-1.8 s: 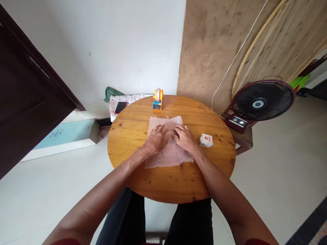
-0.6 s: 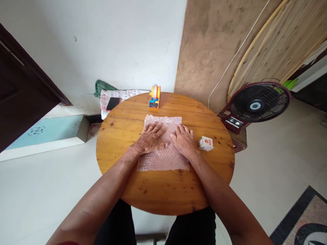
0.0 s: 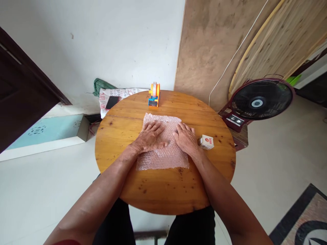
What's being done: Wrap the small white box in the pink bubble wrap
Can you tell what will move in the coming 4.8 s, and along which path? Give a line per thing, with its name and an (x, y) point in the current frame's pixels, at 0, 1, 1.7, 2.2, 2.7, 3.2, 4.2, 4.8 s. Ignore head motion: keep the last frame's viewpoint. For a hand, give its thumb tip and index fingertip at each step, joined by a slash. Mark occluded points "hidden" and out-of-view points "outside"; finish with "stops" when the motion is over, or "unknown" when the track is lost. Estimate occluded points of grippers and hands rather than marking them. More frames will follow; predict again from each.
pink bubble wrap sheet: (163, 142) (164, 141) (163, 139) (163, 140) (156, 138) (159, 138) (161, 142) (162, 141)
left hand: (167, 145)/(164, 127) (165, 141)/(163, 127) (169, 156)/(171, 133) (169, 157)/(170, 133) (167, 153)/(167, 138) (168, 157)/(170, 129) (165, 149)/(166, 132) (169, 159)/(175, 138)
right hand: (176, 132)/(177, 125) (176, 131)/(176, 124) (178, 131)/(176, 124) (179, 130)/(178, 124) (165, 143)/(159, 141) (173, 140)/(174, 141) (177, 153)/(175, 137) (178, 150)/(175, 138)

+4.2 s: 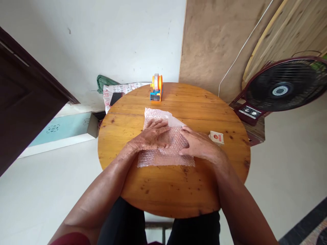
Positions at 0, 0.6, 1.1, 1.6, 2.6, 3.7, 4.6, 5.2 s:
small white box: (216, 138) (216, 138) (211, 139) (204, 140) (171, 136) (166, 140) (166, 140) (169, 141)
left hand: (168, 147)/(170, 129) (173, 159)/(179, 136) (173, 159)/(180, 136) (173, 159)/(179, 136) (158, 135)/(166, 134) (158, 135)/(168, 133) (155, 131)/(164, 127) (160, 170)/(164, 160)
right hand: (181, 151)/(179, 134) (183, 149)/(180, 135) (198, 139)/(196, 128) (201, 145)/(199, 136) (171, 144)/(172, 136) (171, 146)/(167, 134) (175, 145)/(168, 131) (178, 136)/(172, 124)

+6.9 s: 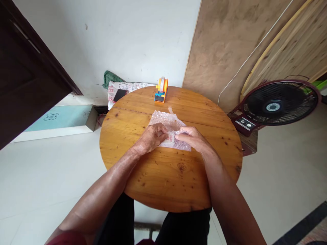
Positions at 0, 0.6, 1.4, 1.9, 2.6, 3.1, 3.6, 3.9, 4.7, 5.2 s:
left hand: (167, 135)/(166, 138) (169, 135)/(169, 132) (164, 133)/(161, 131) (154, 132)/(148, 127) (163, 139)/(149, 140) (163, 135)/(160, 136) (163, 136)/(160, 134) (167, 136)/(166, 136) (166, 142)/(172, 139) (166, 143)/(172, 141)
right hand: (176, 137)/(179, 139) (176, 136)/(173, 133) (168, 137)/(169, 139) (168, 137)/(170, 140) (168, 137)/(170, 140) (168, 137)/(171, 139) (167, 137)/(170, 139) (168, 137)/(169, 140) (179, 135)/(174, 133) (180, 135)/(182, 133)

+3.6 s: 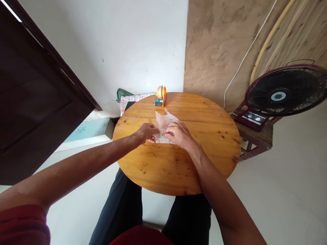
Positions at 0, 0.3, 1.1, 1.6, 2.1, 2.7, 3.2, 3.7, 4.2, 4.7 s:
left hand: (160, 133)/(157, 132) (162, 132)/(161, 132) (162, 138)/(168, 135) (162, 138)/(168, 137) (161, 138)/(168, 138) (162, 139)/(169, 135) (159, 139)/(162, 134) (158, 135)/(160, 133) stops
right hand: (163, 134)/(166, 136) (164, 134)/(165, 136) (173, 131)/(169, 130) (174, 131)/(176, 130) (174, 133)/(179, 130) (168, 129)/(176, 118) (167, 130)/(174, 117) (168, 134)/(167, 118) (163, 136)/(160, 126) (163, 133)/(161, 123)

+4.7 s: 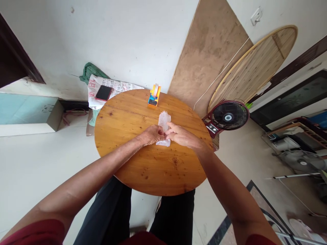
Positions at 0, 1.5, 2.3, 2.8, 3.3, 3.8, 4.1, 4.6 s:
left hand: (166, 139)/(162, 138) (165, 137)/(161, 137) (166, 136)/(167, 133) (165, 136)/(167, 133) (165, 137)/(167, 133) (164, 137)/(167, 135) (165, 136)/(168, 134) (165, 136)/(159, 127)
right hand: (169, 136)/(164, 125) (168, 127)/(164, 122) (171, 123)/(172, 116) (166, 123)/(167, 123) (163, 123)/(164, 125) (163, 123)/(163, 123) (166, 121)/(166, 120) (168, 128)/(170, 128)

